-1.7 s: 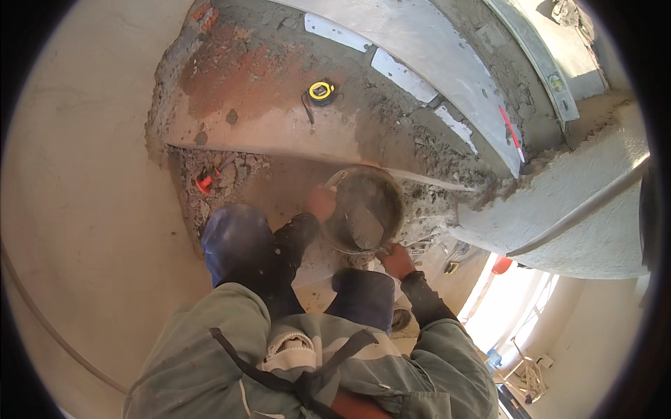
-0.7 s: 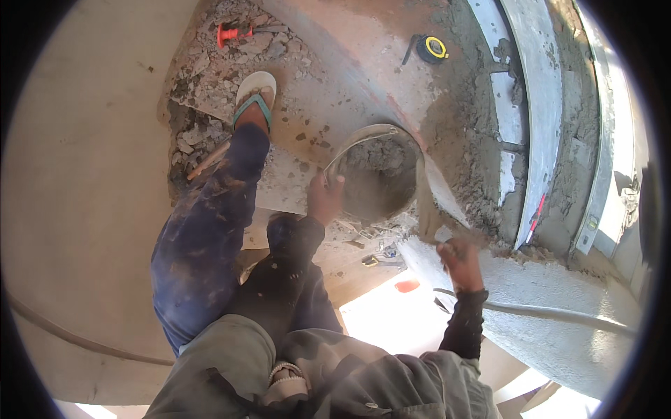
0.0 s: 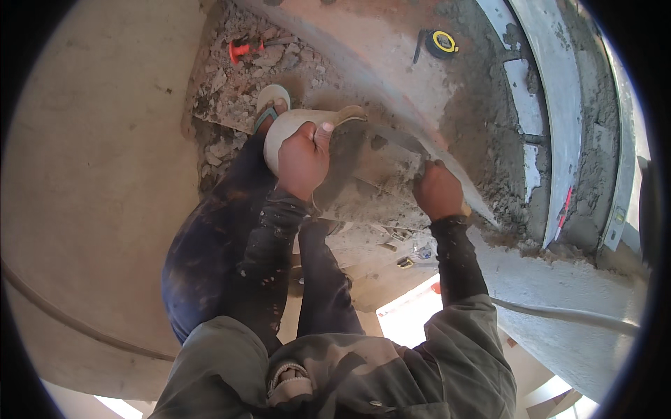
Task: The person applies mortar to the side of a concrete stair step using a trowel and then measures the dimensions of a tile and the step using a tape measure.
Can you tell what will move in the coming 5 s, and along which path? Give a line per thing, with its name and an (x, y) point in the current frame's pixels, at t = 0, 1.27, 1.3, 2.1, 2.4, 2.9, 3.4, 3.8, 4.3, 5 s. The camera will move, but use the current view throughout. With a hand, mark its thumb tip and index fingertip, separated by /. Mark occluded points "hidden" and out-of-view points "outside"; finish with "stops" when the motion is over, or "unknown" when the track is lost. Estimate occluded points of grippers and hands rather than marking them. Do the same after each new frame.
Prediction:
white plastic mortar bucket: (320, 157) (337, 114) (336, 115) (319, 106) (322, 105) (318, 104) (319, 102) (319, 101) (323, 106) (326, 115)
wooden-handled trowel: (411, 150) (376, 159) (376, 157) (453, 10) (468, 8) (492, 61) (441, 0) outside (486, 25) (361, 138)
left hand: (331, 126)/(315, 144) (294, 81)/(302, 95) (291, 81)/(299, 95) (281, 69)/(283, 93) (283, 65)/(284, 90) (285, 63)/(288, 88) (286, 62)/(287, 88) (287, 62)/(285, 90) (297, 67)/(295, 92) (298, 82)/(293, 107)
right hand: (415, 182)/(420, 176) (397, 181)/(403, 169) (400, 179)/(404, 167) (440, 38)/(447, 38) (461, 18)/(475, 21) (489, 76)/(494, 82) (439, 16)/(452, 17) outside (483, 42)/(490, 48) (369, 149)/(371, 143)

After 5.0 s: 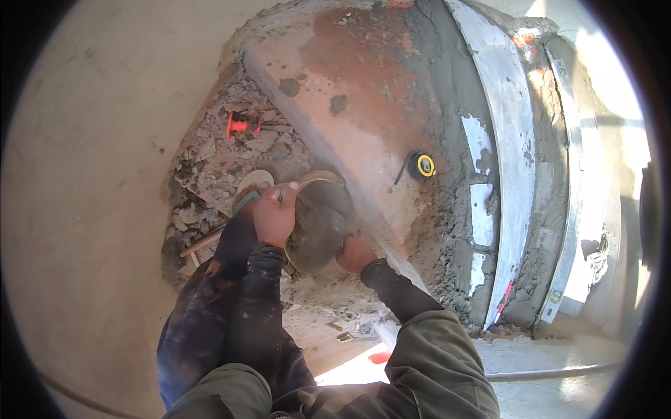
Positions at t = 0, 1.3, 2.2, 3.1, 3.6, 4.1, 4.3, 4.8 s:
wooden-handled trowel: (334, 237) (455, 193) (472, 206) (446, 204) (401, 247) (439, 188) (458, 145) (469, 180)
left hand: (296, 184)/(285, 205) (293, 166)/(285, 190) (291, 167)/(284, 183) (294, 166)/(289, 181) (294, 166)/(283, 190) (295, 168)/(286, 190) (297, 167)/(291, 185) (295, 168)/(286, 190)
right hand: (341, 249)/(342, 242) (460, 213)/(452, 214) (468, 216)/(467, 221) (447, 220)/(444, 231) (435, 253)/(434, 247) (435, 220)/(435, 218) (445, 160)/(452, 163) (465, 196)/(460, 205)

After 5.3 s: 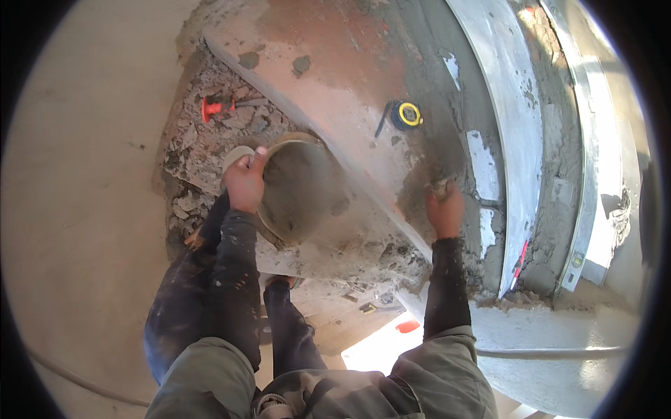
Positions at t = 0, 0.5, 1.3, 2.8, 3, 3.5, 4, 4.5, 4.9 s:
white plastic mortar bucket: (295, 189) (306, 188) (316, 195) (372, 395) (357, 377) (348, 312) (285, 261) (320, 260) (347, 257)
wooden-handled trowel: (440, 166) (425, 86) (599, 237) (370, 355) (357, 372) (381, 299) (416, 258) (445, 244) (457, 194)
yellow and black tape measure: (407, 115) (416, 118) hidden (584, 268) stops
left hand: (260, 148)/(253, 175) (271, 147)/(266, 170) (298, 169)/(275, 164) (406, 385)/(378, 386) (390, 373)/(361, 371) (318, 279)/(320, 281) (216, 236)/(259, 215) (235, 232)/(283, 221) (283, 228)/(305, 242)
right hand: (426, 187)/(439, 186) (401, 126)/(419, 118) (581, 246)/(584, 245) (361, 366)/(368, 357) (353, 381)/(359, 376) (386, 334)/(393, 318) (435, 292)/(434, 287) (430, 270)/(433, 271) (452, 200)/(459, 205)

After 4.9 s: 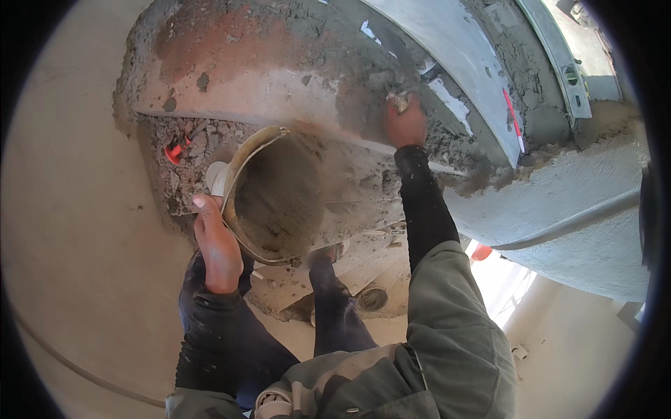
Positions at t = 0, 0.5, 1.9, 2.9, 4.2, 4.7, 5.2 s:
white plastic mortar bucket: (272, 195) (301, 195) (237, 188) (199, 136) (253, 135) (235, 163) (258, 165)
wooden-handled trowel: (396, 89) (442, 118) (304, 230) (326, 26) (411, 74) (458, 165) (314, 221)
left hand: (193, 195)/(232, 200) (222, 185)/(256, 183) (255, 184)/(238, 204) (151, 141)/(182, 126) (190, 133)/(221, 122) (222, 141)/(223, 168) (272, 162)/(241, 183)
right hand: (393, 97)/(409, 98) (441, 128)/(444, 132) (305, 248)/(309, 239) (339, 40)/(349, 51) (405, 86)/(408, 94) (448, 187)/(452, 189) (331, 234)/(336, 221)

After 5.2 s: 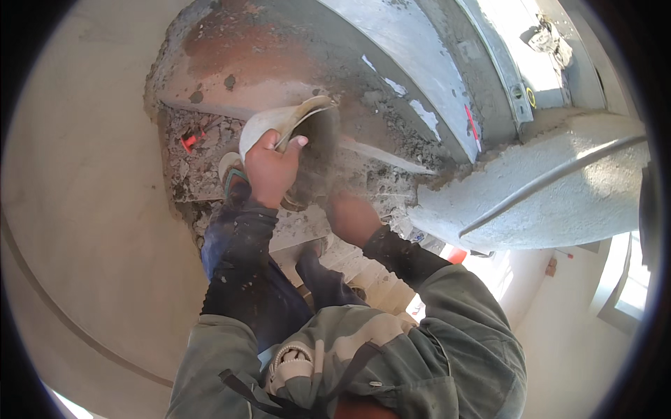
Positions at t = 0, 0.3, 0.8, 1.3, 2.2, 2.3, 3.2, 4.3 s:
white plastic mortar bucket: (296, 145) (322, 163) (323, 169) (301, 164) (319, 170) (322, 171) (314, 163) (302, 158)
wooden-handled trowel: (322, 196) (347, 194) (329, 203) (334, 210) (386, 130) (390, 125) (430, 173) (370, 247)
left hand: (307, 143)/(281, 156) (332, 167)/(311, 173) (311, 152)/(299, 160) (273, 138)/(264, 156) (303, 149)/(290, 159) (306, 150)/(292, 159) (297, 151)/(282, 162) (259, 128)/(274, 135)
right hand: (335, 205)/(338, 196) (350, 201)/(354, 197) (334, 215)/(340, 224) (356, 230)/(359, 224) (386, 145)/(398, 145) (386, 139)/(398, 140) (417, 189)/(419, 193) (399, 242)/(400, 243)

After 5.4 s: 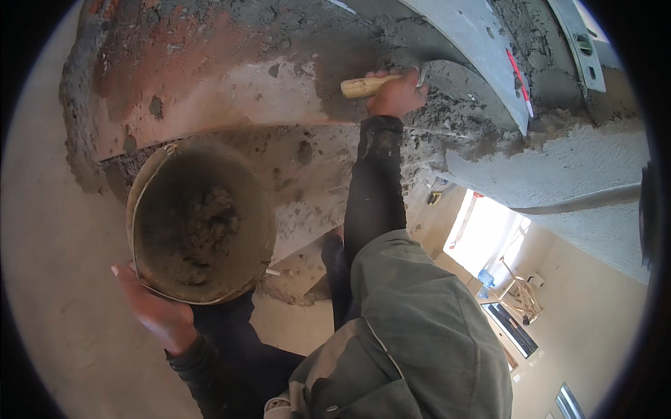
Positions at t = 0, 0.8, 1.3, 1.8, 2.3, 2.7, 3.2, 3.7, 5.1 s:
white plastic mortar bucket: (201, 221) (167, 239) (171, 216) (224, 218) (198, 238) (190, 244) (134, 233) (116, 204) (133, 176)
wooden-handled trowel: (435, 84) (207, 41) (367, 66) (469, 134) (295, 214) (306, 213) (254, 201) (150, 161) outside
left hand: (119, 267)/(145, 264) (104, 293)/(126, 285) (113, 258)/(127, 231) (176, 210)/(188, 227) (216, 230)/(209, 246) (225, 247)/(212, 264) (117, 240)/(149, 247) (96, 244)/(109, 212) (119, 195)/(137, 180)
right hand: (410, 70)/(411, 73) outside/(250, 5) (362, 95)/(380, 81) (458, 173)/(467, 170) (319, 230)/(317, 211) (310, 223)/(309, 212) (269, 212)/(289, 210) (174, 170)/(189, 146) outside

